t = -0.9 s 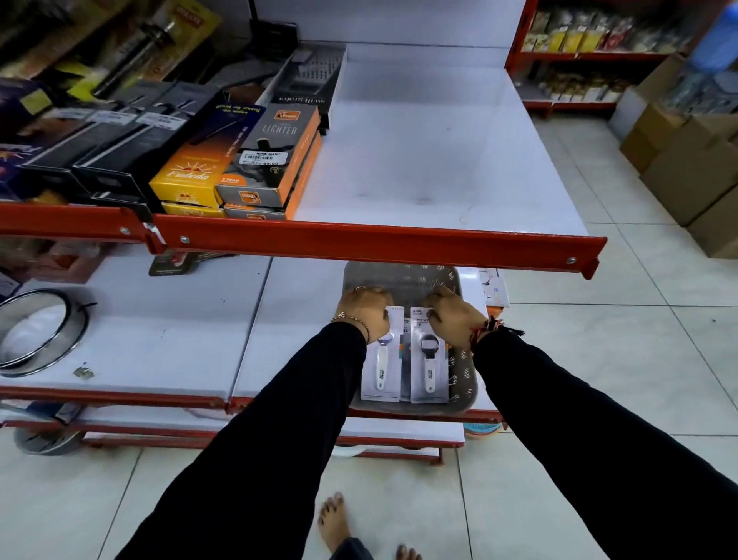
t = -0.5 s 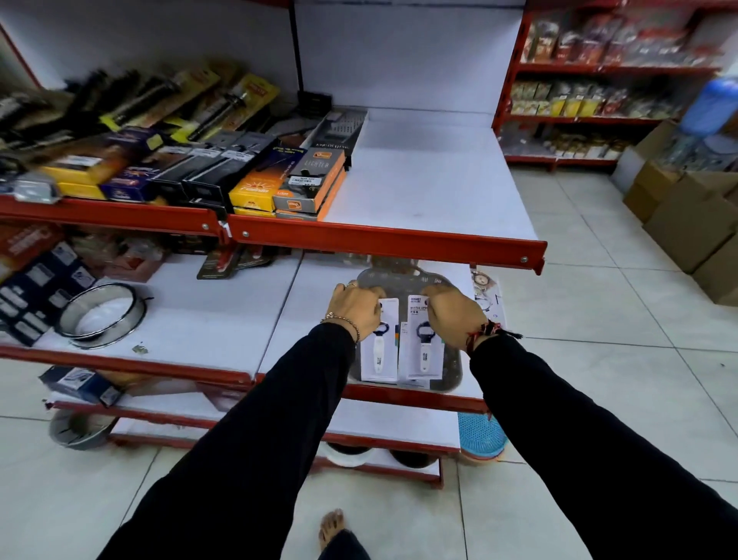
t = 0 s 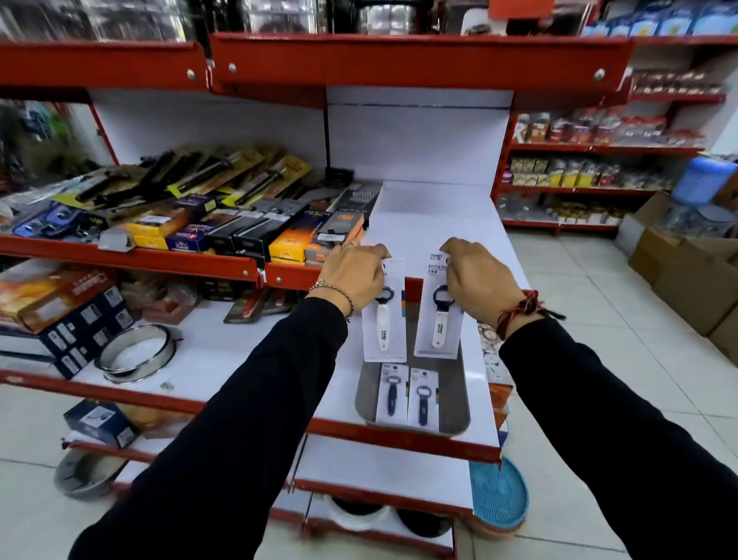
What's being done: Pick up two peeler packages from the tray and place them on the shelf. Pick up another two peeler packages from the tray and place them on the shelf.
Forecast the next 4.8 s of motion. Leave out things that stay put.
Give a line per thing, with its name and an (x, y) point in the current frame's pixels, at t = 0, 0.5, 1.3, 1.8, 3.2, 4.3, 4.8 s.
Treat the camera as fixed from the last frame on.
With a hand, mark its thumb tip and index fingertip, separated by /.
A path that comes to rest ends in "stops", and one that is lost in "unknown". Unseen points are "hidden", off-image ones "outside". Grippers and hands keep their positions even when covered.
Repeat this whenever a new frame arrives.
white-handled peeler package: (384, 312) (379, 226) (386, 257) stops
white-handled peeler package: (441, 306) (427, 233) (424, 265) stops
dark-handled peeler package: (392, 395) (392, 395) (392, 395) (392, 395) (396, 385) (465, 228) (466, 248)
dark-handled peeler package: (423, 400) (423, 400) (423, 400) (423, 400) (427, 388) (526, 238) (509, 256)
left hand: (374, 258)/(383, 247) (373, 195)/(378, 183) (385, 239)/(387, 227) (402, 309)/(410, 300) (394, 350)/(399, 349) (463, 173)/(469, 172) (460, 212)/(464, 215)
right hand: (459, 257)/(447, 245) (440, 200)/(435, 196) (428, 234)/(426, 219) (433, 316)/(426, 311) (436, 356)/(429, 351) (544, 189)/(532, 192) (515, 224)/(504, 225)

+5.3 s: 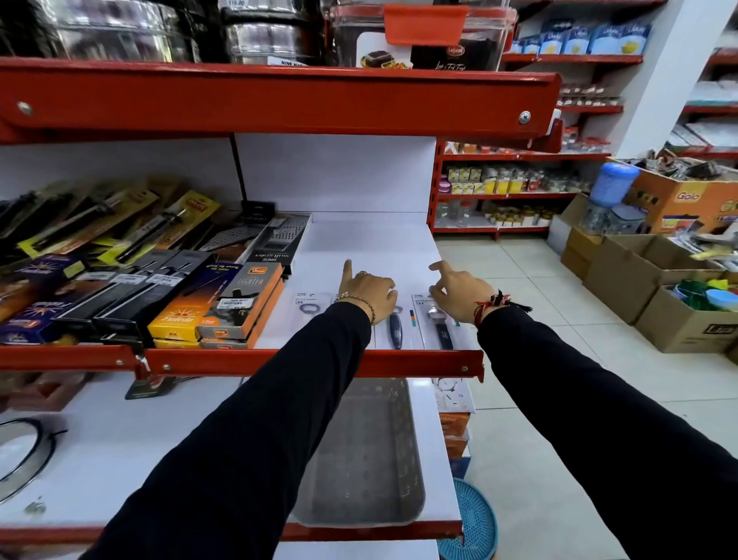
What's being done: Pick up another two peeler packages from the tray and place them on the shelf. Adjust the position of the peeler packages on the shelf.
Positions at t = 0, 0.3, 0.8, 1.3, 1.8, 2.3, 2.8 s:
white-handled peeler package: (307, 315) (305, 322) (302, 334) (306, 331) (300, 325) stops
left hand: (391, 288)/(388, 290) (359, 286)/(363, 279) (295, 321)/(301, 320) (294, 323)/(296, 326) (374, 316)/(373, 310) (406, 335)/(392, 327) (399, 330)/(378, 333)
right hand: (435, 286)/(435, 268) (415, 282)/(414, 261) (365, 331)/(348, 318) (361, 332)/(347, 313) (437, 315)/(421, 298) (440, 330)/(425, 313) (435, 333)/(421, 314)

